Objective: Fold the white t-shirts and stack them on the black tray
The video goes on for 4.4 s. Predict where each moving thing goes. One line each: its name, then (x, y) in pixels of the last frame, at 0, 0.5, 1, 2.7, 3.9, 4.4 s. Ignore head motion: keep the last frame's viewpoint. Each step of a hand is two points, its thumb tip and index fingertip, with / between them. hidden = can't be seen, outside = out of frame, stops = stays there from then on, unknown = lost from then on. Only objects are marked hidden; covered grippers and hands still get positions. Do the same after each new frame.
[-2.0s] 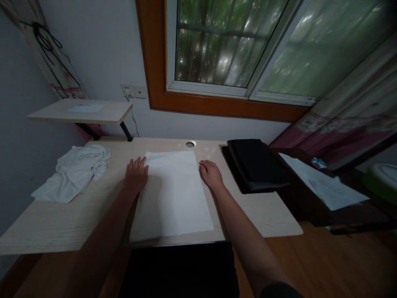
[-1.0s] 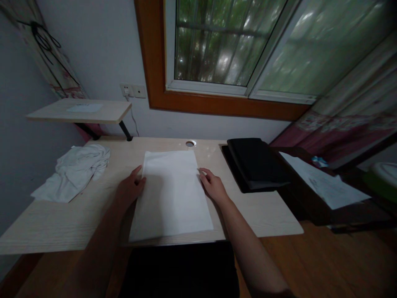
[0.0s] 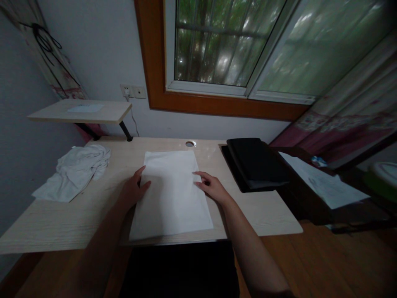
folded white t-shirt: (171, 190) (171, 191) (170, 189) (173, 174) (173, 185) (173, 188)

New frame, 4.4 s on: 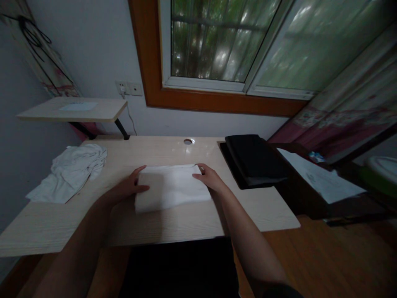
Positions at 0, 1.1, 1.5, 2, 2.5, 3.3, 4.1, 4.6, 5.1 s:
left hand: (149, 187)/(146, 167) (149, 186)/(145, 167) (145, 172)/(140, 163) (143, 172)/(145, 164) (167, 183)/(171, 173) (146, 173)/(148, 167) (144, 173)/(145, 168) stops
right hand: (194, 176)/(195, 167) (197, 174)/(200, 164) (203, 169)/(203, 163) (205, 169)/(204, 162) (172, 183)/(173, 171) (194, 173)/(194, 164) (200, 171)/(197, 165) stops

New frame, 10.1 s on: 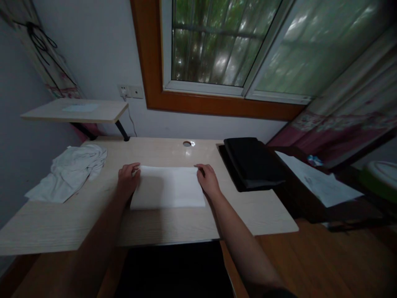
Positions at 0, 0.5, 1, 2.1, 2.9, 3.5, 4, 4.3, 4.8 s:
left hand: (139, 170)/(140, 165) (161, 181)/(164, 171) (144, 179)/(146, 169) (138, 207)/(151, 197) (135, 190)/(133, 175) (147, 175)/(148, 165) (162, 181)/(163, 170) (152, 178)/(151, 167) (141, 176)/(144, 169)
right hand: (200, 172)/(196, 166) (165, 186)/(164, 173) (187, 181)/(187, 168) (201, 206)/(193, 199) (214, 178)/(211, 180) (197, 166)/(193, 161) (174, 180)/(177, 168) (185, 178)/(189, 166) (206, 180)/(202, 170)

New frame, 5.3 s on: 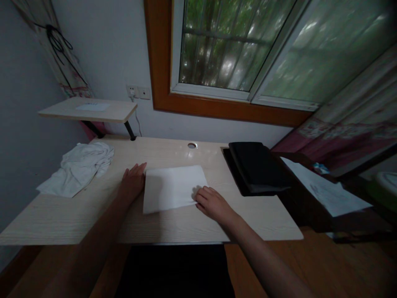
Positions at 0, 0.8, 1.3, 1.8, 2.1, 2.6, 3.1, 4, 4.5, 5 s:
folded white t-shirt: (176, 188) (185, 177) (184, 177) (174, 177) (167, 179) (166, 182) (166, 182) (178, 182) (201, 172) (258, 159)
left hand: (143, 175)/(146, 165) (149, 179)/(156, 175) (152, 178)/(156, 171) (151, 173)/(153, 167) (151, 173)/(152, 163) (153, 162)/(148, 159) (156, 170)/(157, 160) (166, 169)/(164, 159) stops
right hand: (198, 203)/(194, 201) (208, 167)/(204, 162) (200, 173)/(205, 164) (187, 173)/(190, 163) (180, 175)/(184, 163) (181, 177)/(184, 165) (182, 173)/(185, 163) (187, 182)/(187, 169) (207, 167)/(204, 155) (262, 151)/(257, 143)

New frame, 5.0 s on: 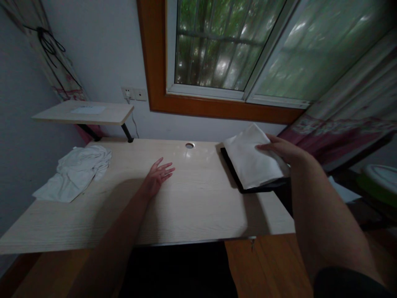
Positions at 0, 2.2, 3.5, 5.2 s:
left hand: (166, 170)/(163, 158) (169, 170)/(170, 166) (170, 172)/(171, 168) (101, 166)/(87, 161)
right hand: (257, 148)/(253, 141) (268, 147)/(275, 146) (238, 169)/(242, 154) (194, 178)/(191, 172)

